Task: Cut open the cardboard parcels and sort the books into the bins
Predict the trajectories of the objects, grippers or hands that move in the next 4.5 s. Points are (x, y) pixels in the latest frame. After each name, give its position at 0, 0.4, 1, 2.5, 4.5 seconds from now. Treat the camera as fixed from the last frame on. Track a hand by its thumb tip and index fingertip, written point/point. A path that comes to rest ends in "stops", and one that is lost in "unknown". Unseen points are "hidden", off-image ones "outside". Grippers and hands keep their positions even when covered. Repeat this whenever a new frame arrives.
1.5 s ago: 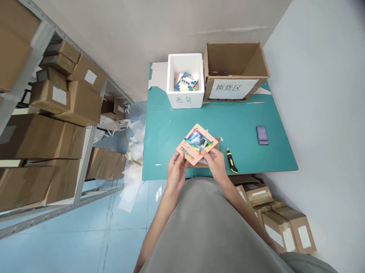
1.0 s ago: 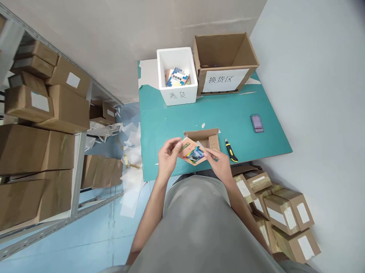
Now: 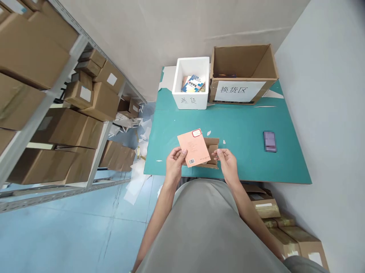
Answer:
peach-colored book: (194, 148) (192, 146) (196, 146) (191, 142) (201, 150)
left hand: (187, 150)/(185, 149) (192, 151)/(189, 150) (194, 151)/(195, 150) (192, 155)/(190, 152) (219, 166)/(216, 159)
right hand: (219, 150)/(215, 154) (202, 156)/(201, 156) (213, 148)/(213, 148) (212, 153)/(212, 155) (201, 150)/(201, 147)

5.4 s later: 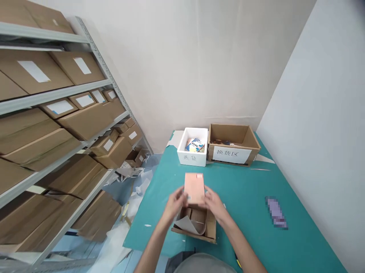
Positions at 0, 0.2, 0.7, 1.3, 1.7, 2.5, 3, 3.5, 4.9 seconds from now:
peach-colored book: (194, 188) (196, 142) stops
open cardboard box: (196, 221) (196, 221) (197, 218) (194, 215) (194, 218) (199, 221) (201, 223) (200, 213) (197, 214)
white foam wrapping sheet: (188, 224) (188, 224) (191, 230) (182, 232) (86, 213) (129, 173) stops
left hand: (189, 192)/(189, 186) (177, 154)/(173, 148) (183, 230)/(181, 225) (176, 235)/(182, 234) (128, 199)/(116, 187) (180, 222)/(180, 216) (175, 224)/(177, 222) (181, 223)/(181, 219) (179, 220)/(184, 226)
right hand: (200, 194)/(199, 183) (201, 157)/(201, 152) (209, 232)/(210, 228) (179, 231)/(174, 221) (200, 222)/(197, 215) (196, 225)/(198, 217) (235, 236)/(231, 223) (216, 230)/(215, 226) (214, 221)/(214, 230)

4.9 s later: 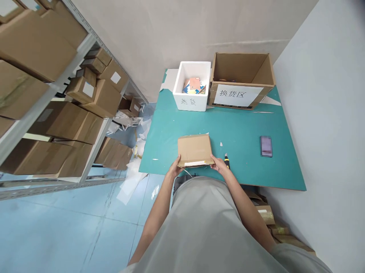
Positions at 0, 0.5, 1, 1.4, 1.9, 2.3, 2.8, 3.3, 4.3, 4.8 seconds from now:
open cardboard box: (195, 150) (194, 145) (196, 145) (204, 144) (202, 141) (204, 151) (212, 205) outside outside hidden
left hand: (180, 155)/(184, 159) (186, 149)/(187, 148) (189, 156)/(186, 150) (190, 165)/(187, 152) (186, 159)/(181, 149) (180, 149)/(184, 147) (191, 179)/(198, 173) (211, 227)/(214, 228) outside outside
right hand: (210, 155)/(210, 160) (203, 156)/(201, 157) (206, 161)/(204, 160) (219, 161)/(218, 158) (217, 159)/(214, 159) (223, 170)/(225, 160) (205, 269)/(215, 249) outside outside unknown

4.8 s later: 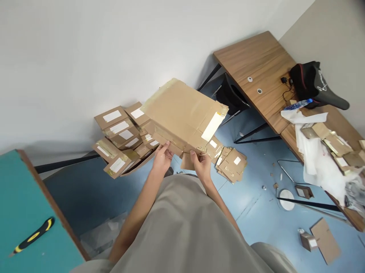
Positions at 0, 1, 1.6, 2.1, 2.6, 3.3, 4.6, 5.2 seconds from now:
open cardboard box: (185, 119) (162, 121) (157, 119) (189, 133) (177, 114) (173, 136) (212, 144) (212, 144)
thin strip of packing tape: hidden (170, 139) (207, 118) hidden hidden hidden hidden (228, 148)
right hand: (192, 152)/(190, 155) (161, 135)/(165, 148) (205, 114)/(204, 117) unknown

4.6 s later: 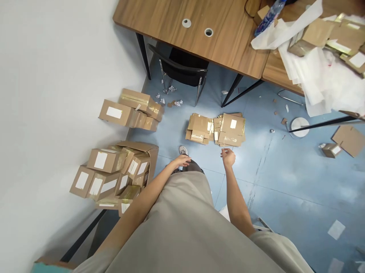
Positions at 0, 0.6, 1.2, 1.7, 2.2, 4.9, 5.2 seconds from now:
thin strip of packing tape: hidden (202, 147) outside outside outside hidden hidden
left hand: (193, 159)/(190, 159) (169, 172)/(167, 173) outside outside outside outside outside
right hand: (223, 150)/(222, 151) (196, 150)/(200, 151) outside outside outside outside outside

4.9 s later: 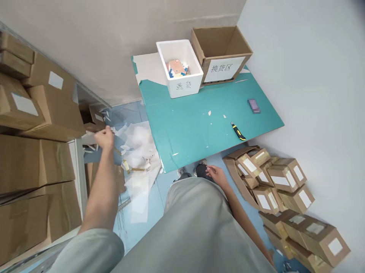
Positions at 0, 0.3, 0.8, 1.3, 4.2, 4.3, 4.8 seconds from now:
sealed cardboard parcel with white label: (330, 245) (330, 245) (330, 245) (330, 245) (310, 206) (305, 191) (170, 111)
left hand: (117, 129)/(121, 135) (183, 142)/(184, 146) (253, 188)/(252, 189) (308, 224)/(305, 225) (314, 217)/(304, 208) (314, 211)/(299, 196) unknown
right hand: (207, 168)/(205, 168) (220, 183)/(216, 182) (267, 208)/(262, 206) (306, 255)/(299, 249) (351, 240)/(341, 218) (353, 228)/(337, 202) (307, 232)/(296, 223)

